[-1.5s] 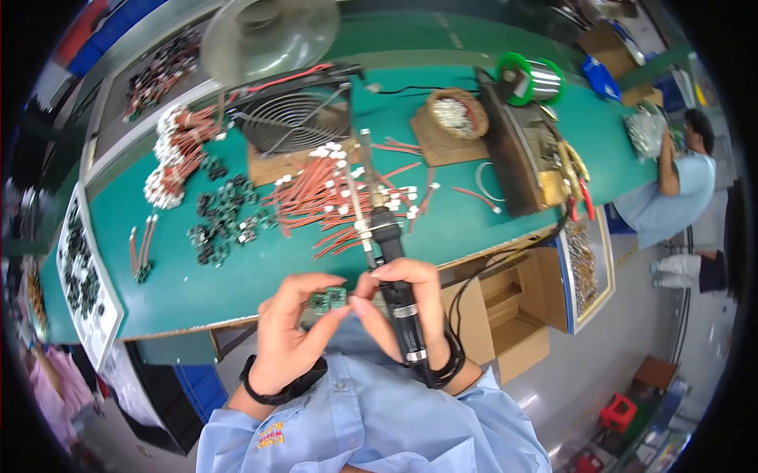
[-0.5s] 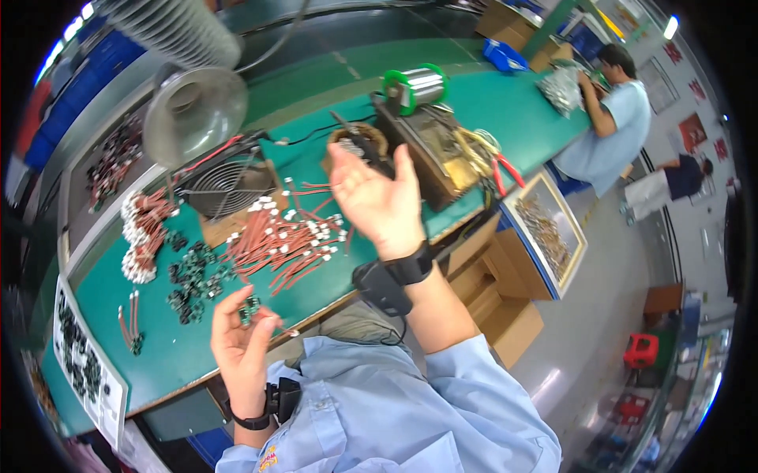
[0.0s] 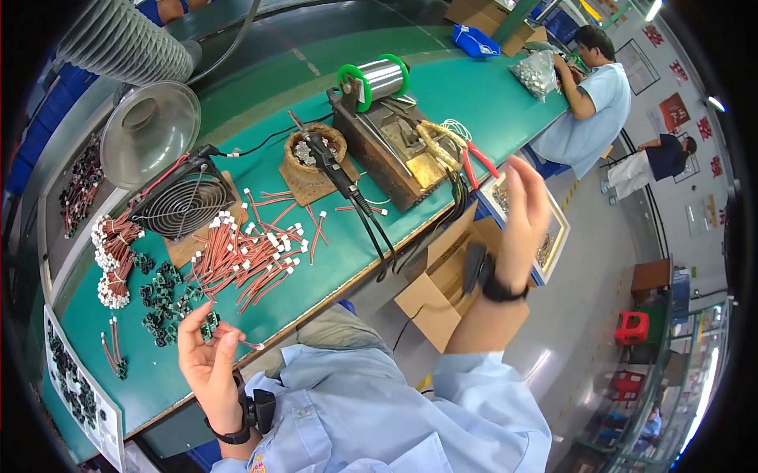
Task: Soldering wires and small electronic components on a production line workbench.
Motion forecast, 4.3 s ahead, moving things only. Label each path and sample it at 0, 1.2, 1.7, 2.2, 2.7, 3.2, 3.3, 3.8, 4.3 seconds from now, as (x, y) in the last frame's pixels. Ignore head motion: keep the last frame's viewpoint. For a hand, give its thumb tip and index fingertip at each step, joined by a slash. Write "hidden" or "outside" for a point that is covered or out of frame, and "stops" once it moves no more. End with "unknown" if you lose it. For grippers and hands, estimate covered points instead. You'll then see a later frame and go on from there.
small green circuit board: (208, 324) (235, 364) (245, 353) (249, 329) (250, 341) (263, 338) (239, 340) (203, 342) (203, 351)
red-handled cutters: (474, 160) (313, 374) (317, 316) (326, 282) (320, 284) (332, 296) (327, 278) (279, 347) (270, 359)
red wire with white connector: (242, 341) (255, 397) hidden hidden hidden hidden hidden (233, 347) (231, 356)
left hand: (234, 334)/(209, 304) (252, 394)/(236, 349) (270, 372)/(245, 338) (272, 354)/(256, 327) (266, 349)/(246, 318) (276, 346)/(252, 311) (263, 343)/(234, 311) (238, 350)/(195, 324) (242, 358)/(196, 337)
right hand: (508, 178)/(511, 164) (312, 390)/(288, 381) (287, 364)/(274, 334) (311, 332)/(302, 298) (289, 326)/(280, 298) (261, 305)/(255, 273) (268, 307)/(258, 273) (281, 371)/(257, 340) (277, 380)/(253, 351)

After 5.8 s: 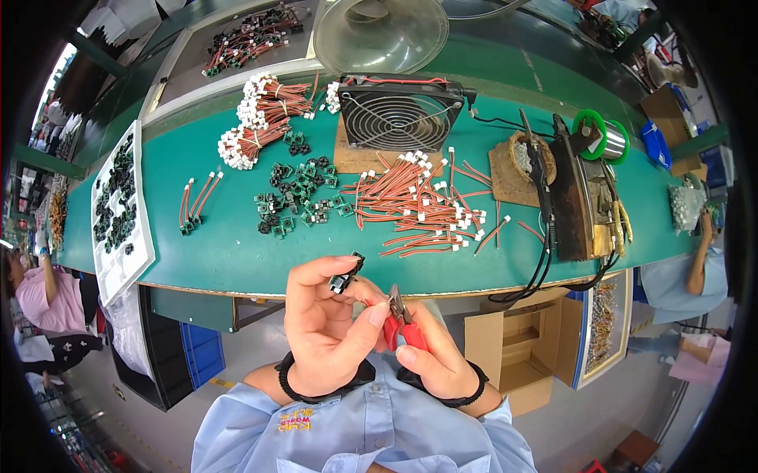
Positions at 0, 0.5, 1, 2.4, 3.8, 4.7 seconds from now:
small green circuit board: (345, 277) (344, 277) hidden (368, 252) (375, 290) (385, 311)
red-handled cutters: (400, 324) (399, 324) (400, 324) (620, 256) stops
red wire with white connector: (365, 300) (364, 300) (365, 301) hidden (405, 296) (405, 314)
right hand: (395, 353)/(377, 307) (394, 353)/(377, 307) (391, 349)/(379, 313) (517, 309)/(529, 277) (422, 302)/(420, 292) (412, 320)/(413, 310)

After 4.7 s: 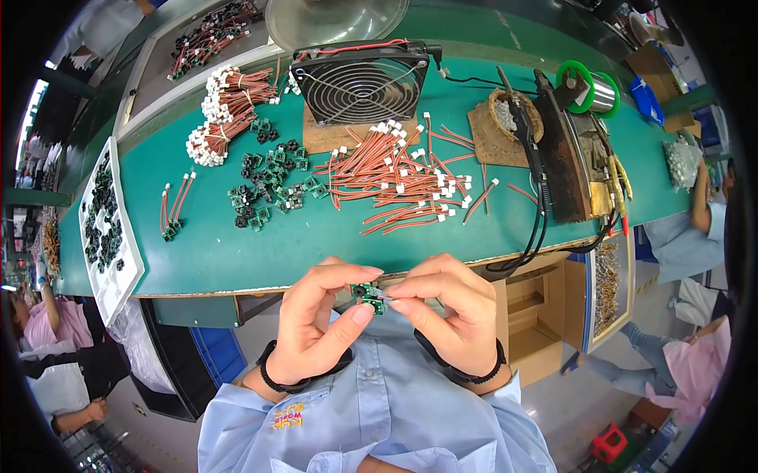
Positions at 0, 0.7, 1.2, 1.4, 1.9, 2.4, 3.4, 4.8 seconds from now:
small green circuit board: (368, 296) (371, 298) (369, 304) (370, 304) (370, 305) (372, 306) (375, 307) (378, 309)
red wire with white connector: (390, 297) (387, 296) (381, 303) (381, 306) (382, 307) (384, 307) (387, 309) (389, 312)
right hand: (399, 302)/(398, 291) (390, 303)/(399, 295) (384, 308)/(395, 299) (383, 308)/(396, 301) (384, 310)/(397, 303) (390, 311)/(401, 305) (398, 310)/(406, 306) (401, 324)/(404, 308)

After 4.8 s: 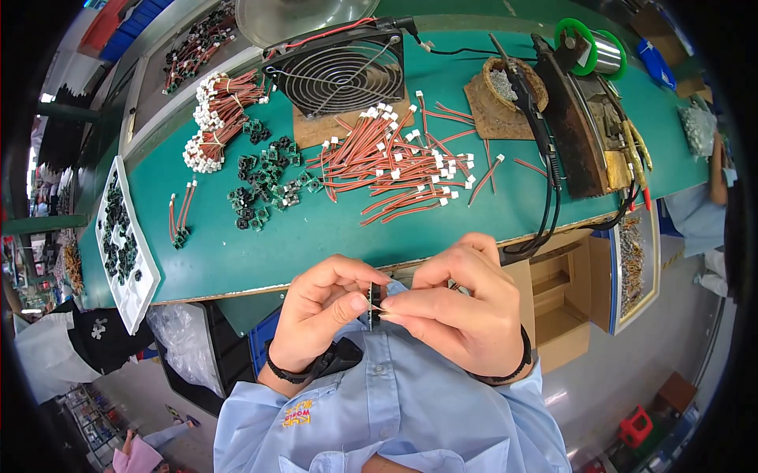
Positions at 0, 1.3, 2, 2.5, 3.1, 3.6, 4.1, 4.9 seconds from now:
black soldering iron: (522, 93) (522, 93) (522, 93) (531, 105) (584, 145) (558, 218) (495, 264) (422, 327)
small green circuit board: (374, 305) (377, 303) (369, 297) (329, 282) (335, 271) (356, 258) (344, 240) (339, 252)
red wire with white connector: (383, 309) (390, 306) (410, 285) (368, 257) (370, 244) (390, 230) (382, 208) (373, 222)
left hand: (360, 295)/(370, 281) (366, 303)/(374, 283) (364, 305)/(356, 287) (324, 282)/(314, 275) (326, 267)/(320, 262) (347, 248)/(342, 246) (338, 241)/(329, 236) (340, 255)/(324, 247)
right hand: (398, 320)/(397, 305) (398, 310)/(401, 299) (405, 295)/(402, 274) (570, 153)/(545, 137) (576, 186)/(578, 159) (541, 226)/(554, 206) (487, 312)/(516, 250) (432, 365)/(449, 321)

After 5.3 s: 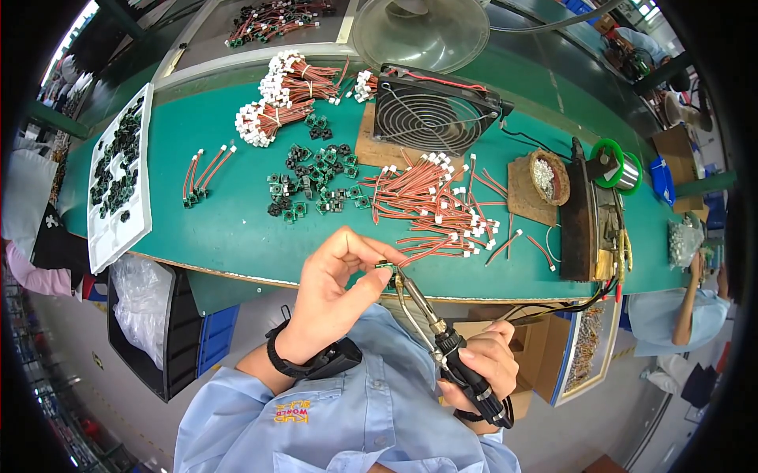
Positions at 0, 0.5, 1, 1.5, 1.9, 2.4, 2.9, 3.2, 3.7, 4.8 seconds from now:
black soldering iron: (451, 348) (453, 347) (454, 350) (467, 349) (548, 254) (457, 353) (452, 353) (462, 354) (543, 259) (458, 253)
small green circuit board: (388, 272) (391, 271) (392, 272) (393, 271) (390, 282) (391, 276) (390, 278) (390, 278) (389, 301) (324, 266)
red wire with white connector: (425, 253) (427, 254) (430, 252) (429, 252) (439, 266) (428, 255) (427, 256) (427, 256) (442, 290) (359, 247)
left hand: (386, 273)/(376, 266) (389, 274)/(378, 265) (391, 273)/(381, 265) (389, 271)/(379, 263) (382, 271)/(374, 268) (386, 271)/(374, 265) (388, 276)/(377, 268) (387, 279)/(375, 270) (385, 288)/(376, 278) (321, 270)/(313, 257)
right hand: (433, 386)/(461, 350) (434, 384)/(463, 349) (432, 387)/(463, 351) (447, 388)/(479, 350) (535, 272)/(560, 256) (440, 392)/(458, 360) (436, 392)/(457, 360) (448, 396)/(469, 359) (520, 265)/(546, 246) (435, 282)/(435, 268)

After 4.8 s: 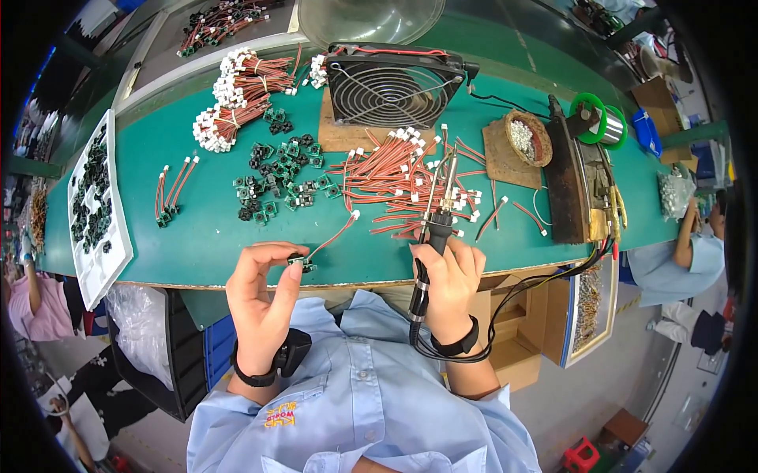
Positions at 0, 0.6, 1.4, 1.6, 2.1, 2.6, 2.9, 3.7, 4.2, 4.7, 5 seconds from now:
black soldering iron: (439, 229) (471, 248) (481, 239) (490, 246) (514, 266) (515, 290) (490, 249) (461, 247) stops
small green circuit board: (301, 264) hidden hidden hidden hidden hidden (386, 275) (394, 282) (396, 283) (395, 283) hidden
red wire with white connector: (334, 238) hidden hidden hidden hidden hidden (428, 270) (421, 276) (423, 278) (421, 277) hidden
left hand: (298, 268)/(288, 256) (372, 286)/(372, 273) (437, 299)/(427, 287) (441, 299)/(430, 289) (451, 305)/(438, 297) (385, 278)/(389, 244) (381, 276)/(388, 250) (379, 274)/(399, 257) stops
right hand: (421, 262)/(418, 248) (429, 278)/(458, 277) (448, 283)/(464, 272) (454, 284)/(483, 272) (466, 288)/(500, 276) (463, 292)/(512, 288) (434, 301)/(482, 290) (405, 303)/(444, 295) stops

